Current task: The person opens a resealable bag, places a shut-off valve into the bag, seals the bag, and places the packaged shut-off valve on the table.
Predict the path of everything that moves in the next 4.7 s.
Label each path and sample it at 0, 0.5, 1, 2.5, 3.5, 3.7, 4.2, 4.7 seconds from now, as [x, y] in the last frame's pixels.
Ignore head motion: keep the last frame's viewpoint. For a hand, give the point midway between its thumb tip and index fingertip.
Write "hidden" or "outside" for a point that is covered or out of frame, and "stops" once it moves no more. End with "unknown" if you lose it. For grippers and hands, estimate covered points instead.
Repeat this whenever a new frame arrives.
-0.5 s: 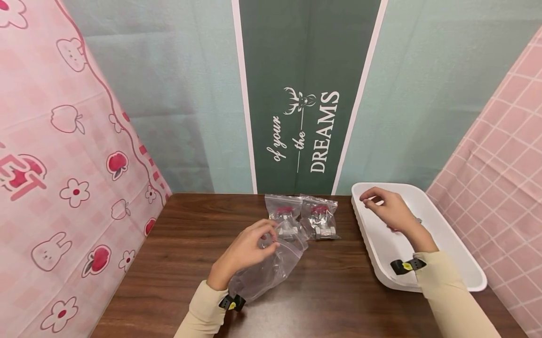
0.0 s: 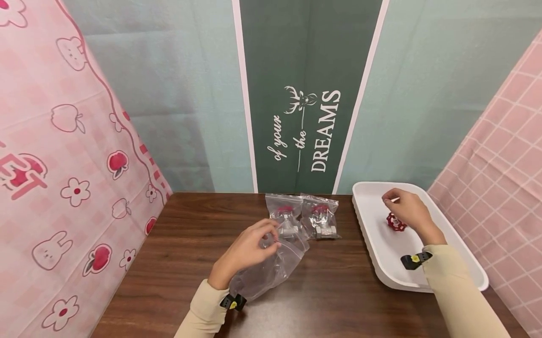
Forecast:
right hand: [392, 201] [406, 205] [408, 211] [408, 220] [406, 229] [406, 230] [407, 229] [410, 232]

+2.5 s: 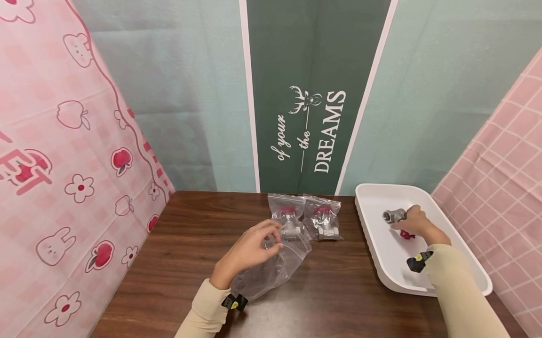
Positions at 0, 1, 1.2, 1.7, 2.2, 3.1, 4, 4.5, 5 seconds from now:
metal shut-off valve with red handwheel: [401, 223] [401, 224] [401, 225] [402, 226] [405, 227] [403, 225] [396, 221] [388, 220] [383, 222]
right hand: [412, 222] [409, 232] [409, 233] [410, 232] [413, 235] [410, 233] [402, 229] [394, 229] [389, 230]

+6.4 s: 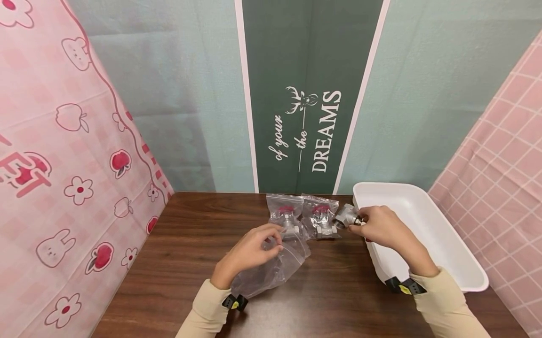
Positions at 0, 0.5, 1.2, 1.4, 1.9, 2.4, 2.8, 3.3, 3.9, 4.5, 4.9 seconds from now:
metal shut-off valve with red handwheel: [357, 222] [346, 224] [332, 232] [328, 234] [320, 239] [314, 244] [311, 245] [309, 248] [305, 252] [301, 255] [299, 256]
left hand: [285, 251] [285, 250] [286, 250] [287, 250] [287, 251] [288, 251] [289, 251] [292, 254] [295, 258] stops
right hand: [362, 230] [353, 233] [340, 241] [338, 243] [331, 248] [322, 253] [318, 255] [316, 258] [315, 262] [311, 265] [308, 265]

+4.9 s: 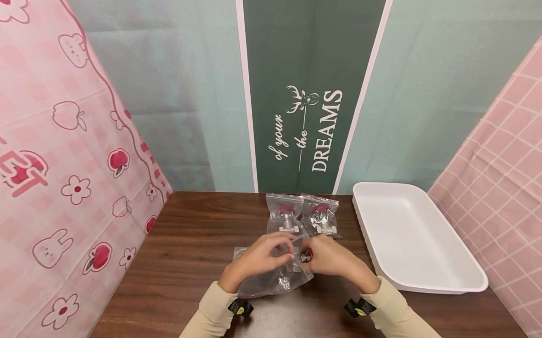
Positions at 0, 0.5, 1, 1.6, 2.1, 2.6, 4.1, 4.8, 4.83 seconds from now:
metal shut-off valve with red handwheel: [299, 256] [297, 256] [294, 258] [292, 259] [292, 260] [289, 260] [285, 260] stops
left hand: [298, 259] [299, 260] [298, 260] [299, 260] [299, 258] [295, 252] [292, 238] [284, 232] [284, 232]
right hand: [308, 266] [308, 263] [308, 264] [304, 265] [302, 262] [296, 263] [295, 263] [299, 268] [300, 269]

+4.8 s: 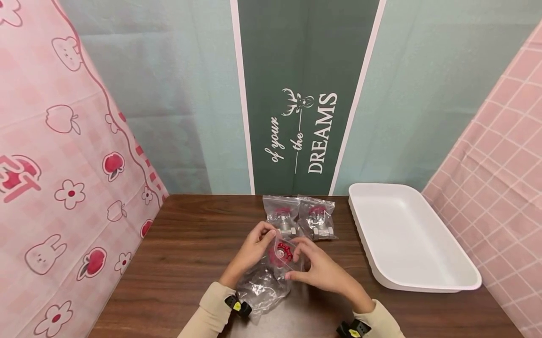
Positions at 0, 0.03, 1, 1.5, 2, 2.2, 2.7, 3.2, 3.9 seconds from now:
clear resealable plastic bag: [269, 277] [269, 277] [272, 280] [275, 278] [281, 275] [283, 273] [286, 269] [289, 264] [292, 259]
metal shut-off valve with red handwheel: [280, 260] [280, 260] [277, 261] [278, 263] [284, 262] [286, 262] [289, 264] stops
left hand: [281, 234] [281, 234] [270, 232] [268, 231] [272, 235] [272, 235] [272, 233] [273, 231] [275, 227]
right hand: [296, 270] [297, 271] [309, 259] [312, 251] [313, 242] [314, 240] [318, 235] [323, 230] [329, 227]

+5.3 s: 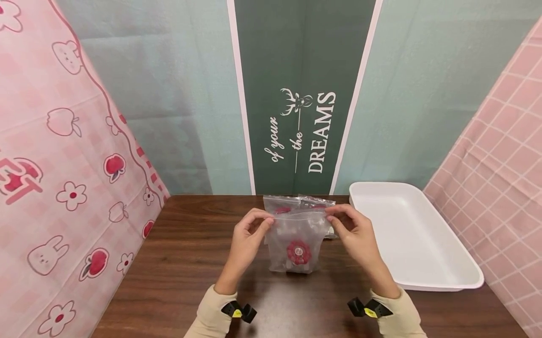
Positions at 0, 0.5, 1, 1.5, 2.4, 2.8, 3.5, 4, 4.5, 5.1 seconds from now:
right hand: [333, 216] [304, 209] [287, 216] [287, 219] [281, 216] [280, 218] [281, 218] [281, 219] [289, 220] [290, 222]

